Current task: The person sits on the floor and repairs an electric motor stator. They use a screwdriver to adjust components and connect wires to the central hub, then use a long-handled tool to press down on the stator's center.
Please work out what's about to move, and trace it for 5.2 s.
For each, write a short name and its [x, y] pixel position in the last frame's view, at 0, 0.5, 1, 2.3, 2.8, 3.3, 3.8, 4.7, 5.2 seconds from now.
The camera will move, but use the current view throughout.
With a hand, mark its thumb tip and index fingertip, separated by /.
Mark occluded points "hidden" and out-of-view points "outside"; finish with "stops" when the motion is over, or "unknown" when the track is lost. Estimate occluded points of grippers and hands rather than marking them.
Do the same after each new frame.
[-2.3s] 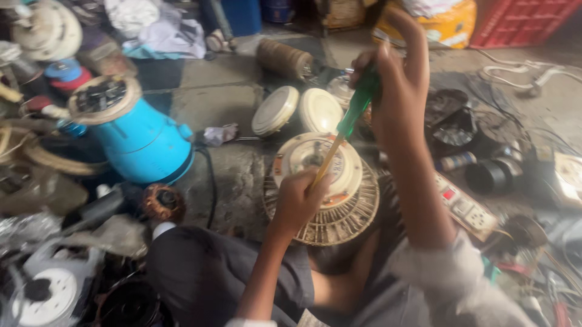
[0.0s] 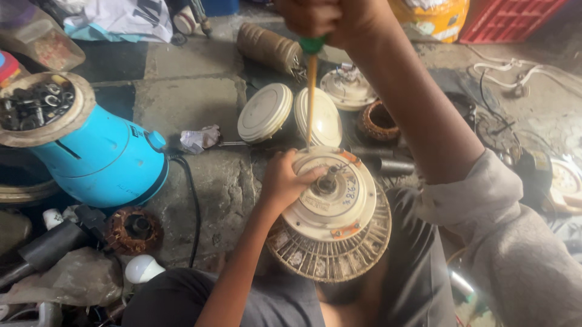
green-handled screwdriver with yellow shaft: [312, 68] [319, 59] [328, 48] [122, 119] [127, 115] [144, 72] [156, 69] [304, 179] [488, 240]
cream fan motor with central shaft and handwriting: [327, 193] [330, 197] [330, 198] [325, 195] [323, 194] [329, 194] [326, 193] [353, 191] [347, 198]
left hand: [324, 172]/[302, 159] [315, 166]/[301, 146] [326, 116]/[317, 109] [214, 82]/[212, 113] [220, 84]/[215, 109] [213, 96]/[205, 117] [225, 100]/[214, 121] [328, 213]/[332, 214] [367, 221]/[329, 191]

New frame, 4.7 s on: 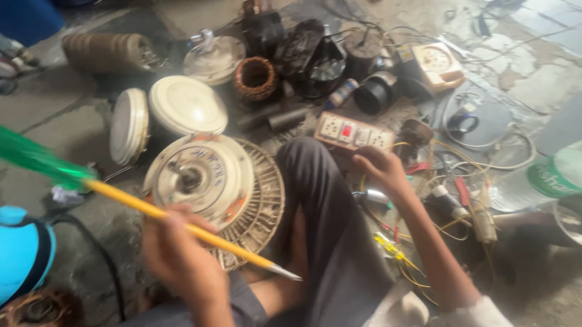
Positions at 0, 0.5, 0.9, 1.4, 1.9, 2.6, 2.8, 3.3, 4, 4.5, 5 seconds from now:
green-handled screwdriver with yellow shaft: [127, 200] [382, 147] [361, 190] hidden hidden hidden hidden hidden hidden hidden hidden
cream fan motor with central shaft and handwriting: [198, 182] [216, 184] [210, 183] [218, 185] [222, 190] [211, 187] [210, 191] [207, 197] stops
dark metal pipe: [287, 119] [287, 119] [287, 119] [287, 119] [289, 120] [291, 120] [286, 123] [277, 126] stops
left hand: [171, 219]/[193, 213] [244, 196]/[188, 189] [212, 165]/[169, 164] [214, 164]/[176, 161] [220, 173]/[177, 165] [193, 165]/[189, 156] [187, 164]/[185, 153] [173, 162]/[172, 153] [164, 168]/[162, 157] [171, 180]/[169, 165] [175, 183]/[170, 173]
right hand: [355, 165]/[354, 159] [403, 197]/[394, 179] [377, 212]/[377, 206] [383, 197]/[383, 185] [296, 125]/[291, 104] [293, 132]/[298, 113] [278, 121]/[282, 106] [192, 172]/[188, 158] [193, 164]/[183, 157] [193, 162]/[184, 160] [192, 172]/[176, 168]

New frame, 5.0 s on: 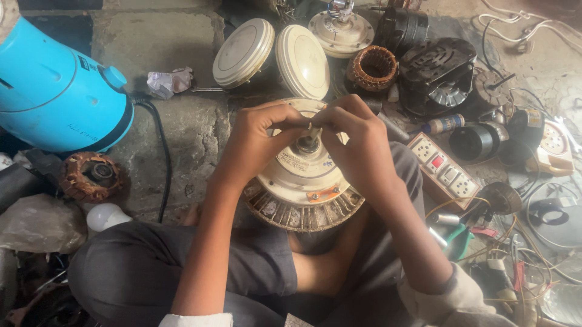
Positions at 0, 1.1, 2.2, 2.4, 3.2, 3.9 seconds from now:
cream fan motor with central shaft and handwriting: [305, 156] [305, 156] [319, 146] [317, 147] [311, 167] [312, 157]
dark metal pipe: [393, 128] [393, 128] [382, 122] [390, 116] [344, 113] [311, 88]
left hand: [306, 133]/[308, 122] [309, 123]/[312, 114] [311, 129]/[321, 126] [312, 135]/[316, 119] [325, 144]/[300, 112] [316, 127]/[293, 109]
right hand: [324, 131]/[316, 120] [324, 136]/[318, 117] [379, 135]/[389, 118] [386, 127]/[396, 109] [346, 152]/[353, 99] [321, 136]/[303, 80]

